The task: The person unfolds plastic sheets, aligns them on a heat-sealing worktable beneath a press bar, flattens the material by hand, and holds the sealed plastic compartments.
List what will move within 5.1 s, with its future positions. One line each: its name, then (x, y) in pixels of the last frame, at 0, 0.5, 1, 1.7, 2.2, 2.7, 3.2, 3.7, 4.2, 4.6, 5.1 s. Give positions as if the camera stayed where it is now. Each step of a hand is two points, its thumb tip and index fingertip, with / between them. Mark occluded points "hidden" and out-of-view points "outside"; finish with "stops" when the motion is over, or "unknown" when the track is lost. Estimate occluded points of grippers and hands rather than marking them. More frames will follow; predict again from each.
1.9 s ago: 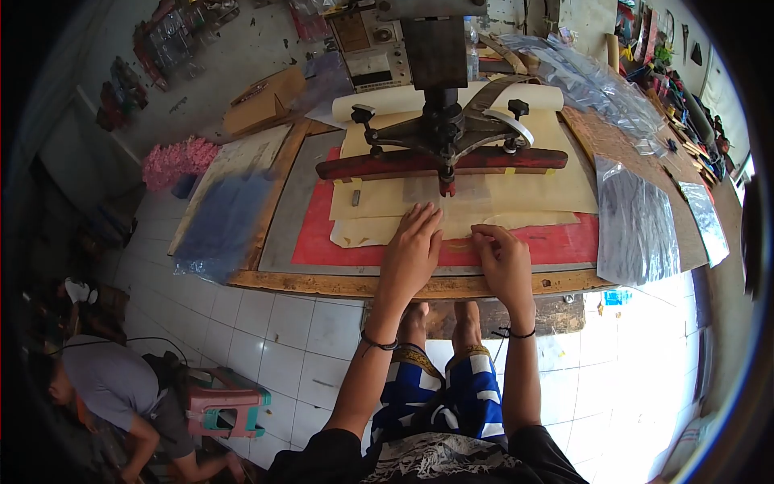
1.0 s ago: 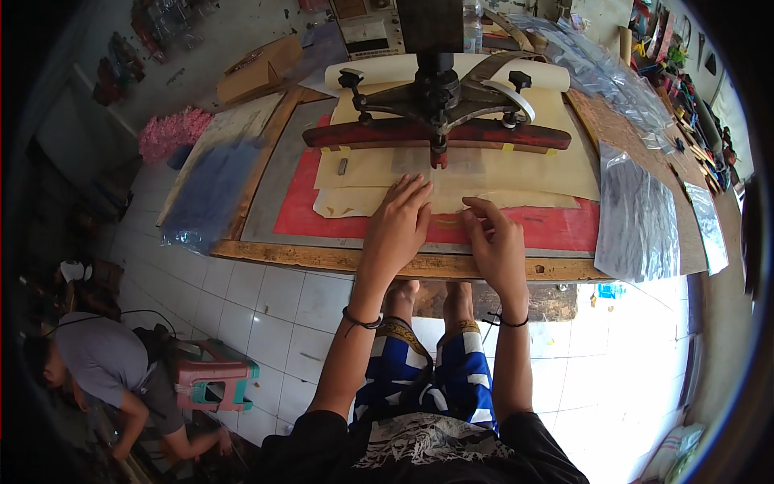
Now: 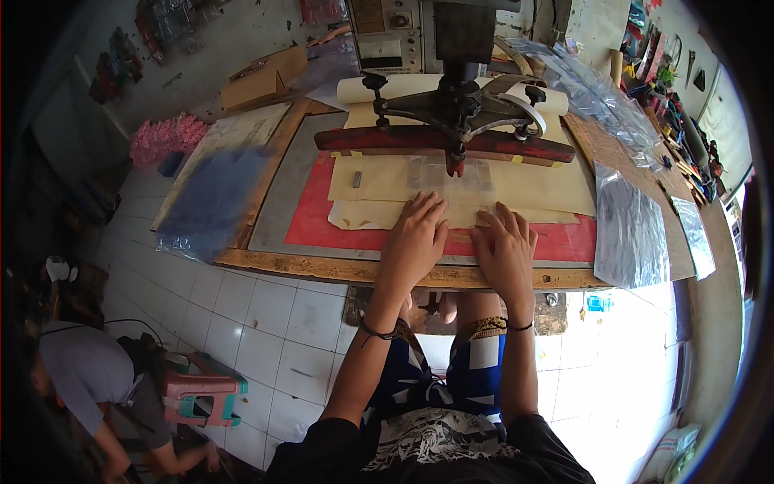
right hand: (477, 232)/(484, 215) (470, 231)/(482, 210) (467, 235)/(483, 212) (461, 234)/(483, 206) (463, 233)/(484, 205) (466, 233)/(486, 207) (467, 237)/(485, 211) (466, 235)/(484, 209) (467, 236)/(483, 212) (468, 235)/(481, 211) (467, 222)/(471, 206)

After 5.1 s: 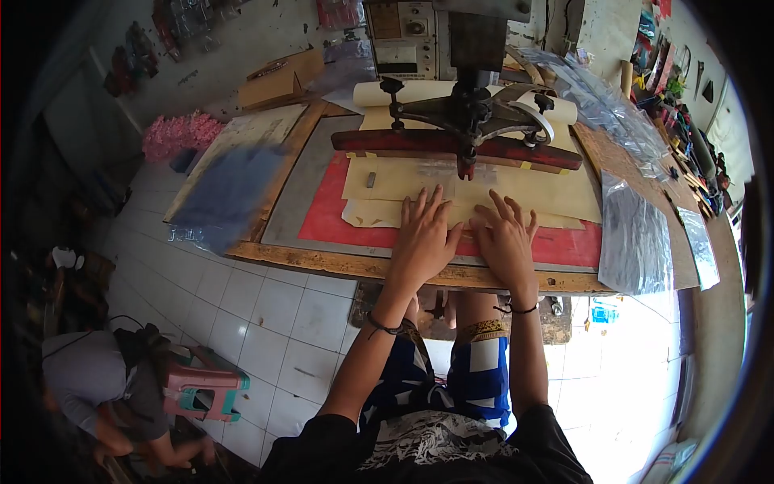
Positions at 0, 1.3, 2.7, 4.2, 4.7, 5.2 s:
clear plastic sheet with compartments: (462, 189) (460, 188) (464, 205) stops
left hand: (458, 224)/(446, 198) (457, 224)/(449, 196) (440, 220)/(448, 209) (430, 243)/(443, 233) (432, 232)/(443, 223) (433, 232)/(443, 223)
right hand: (476, 224)/(480, 209) (471, 218)/(479, 194) (485, 232)/(485, 225) (488, 256)/(488, 241) (487, 246)/(491, 232) (486, 249)/(489, 236)

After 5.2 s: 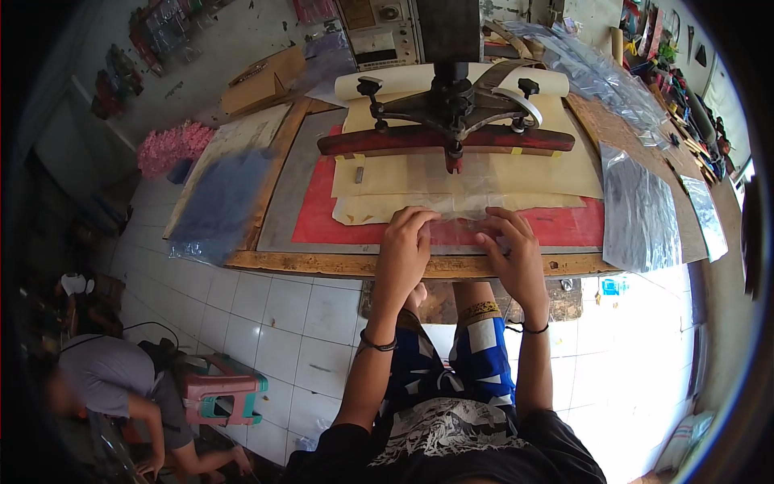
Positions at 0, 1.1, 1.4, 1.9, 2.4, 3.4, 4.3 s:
left hand: (425, 224)/(434, 215) (417, 238)/(430, 227) stops

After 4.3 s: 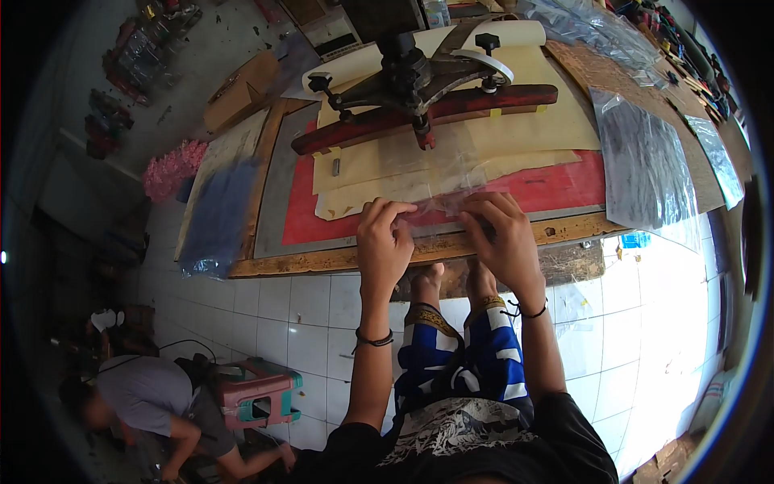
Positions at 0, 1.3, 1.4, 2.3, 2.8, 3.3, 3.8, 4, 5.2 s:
left hand: (398, 223)/(411, 208) (395, 218)/(404, 205) (391, 220)/(402, 204) (359, 190)/(374, 156) (374, 165)/(371, 142) (371, 163)/(370, 140) (373, 166)/(380, 150) (379, 165)/(380, 152) (380, 167)/(386, 157)
right hand: (466, 217)/(468, 209) (473, 222)/(453, 200) (478, 224)/(455, 202) (482, 223)/(461, 201) (482, 213)/(463, 192) (487, 213)/(470, 192) (479, 207)/(451, 182) (475, 200)/(450, 176) (463, 194)/(450, 166)

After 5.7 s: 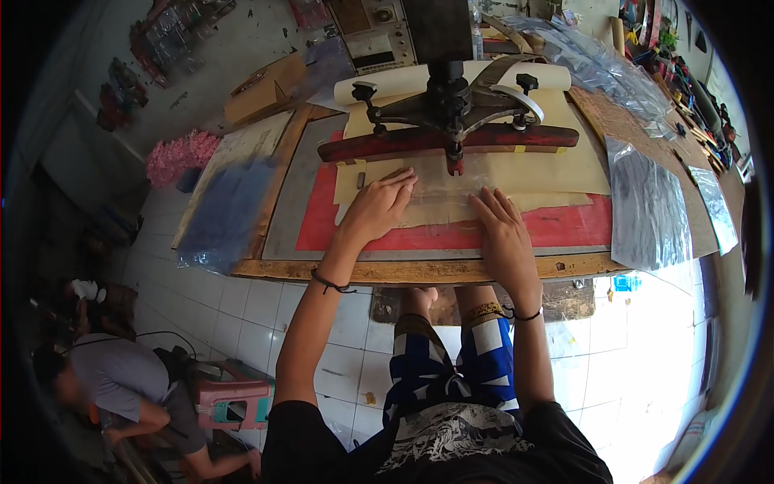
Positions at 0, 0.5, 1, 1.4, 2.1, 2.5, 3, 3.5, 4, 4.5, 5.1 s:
left hand: (407, 185)/(413, 177) (407, 186)/(412, 176) (406, 186)/(411, 175) (409, 185)/(413, 175) (416, 226)/(412, 201) stops
right hand: (492, 228)/(477, 197) (492, 226)/(476, 195) (493, 228)/(476, 194) (491, 227)/(477, 195) (478, 224)/(478, 197) (477, 225)/(477, 199) stops

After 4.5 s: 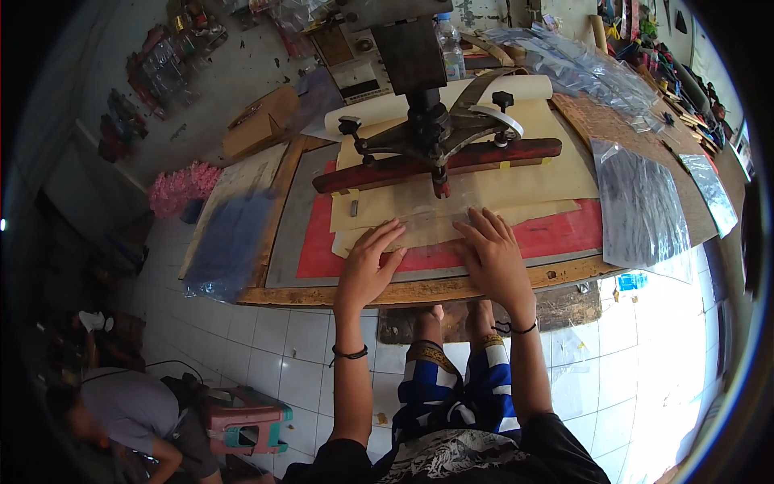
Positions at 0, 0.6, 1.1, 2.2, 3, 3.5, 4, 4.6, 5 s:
left hand: (403, 250)/(403, 227) (402, 250)/(402, 227) (403, 250)/(403, 227) (403, 251)/(401, 227) (403, 252)/(398, 224) (403, 253)/(397, 226) (402, 248)/(387, 217) (400, 226)/(396, 224) (407, 220)/(398, 204)
right hand: (462, 246)/(460, 223) (463, 247)/(460, 226) (461, 248)/(460, 229) (461, 248)/(458, 229) (458, 250)/(457, 230) (465, 245)/(460, 230) (479, 231)/(470, 218) (465, 239)/(458, 225) (460, 234)/(454, 221)

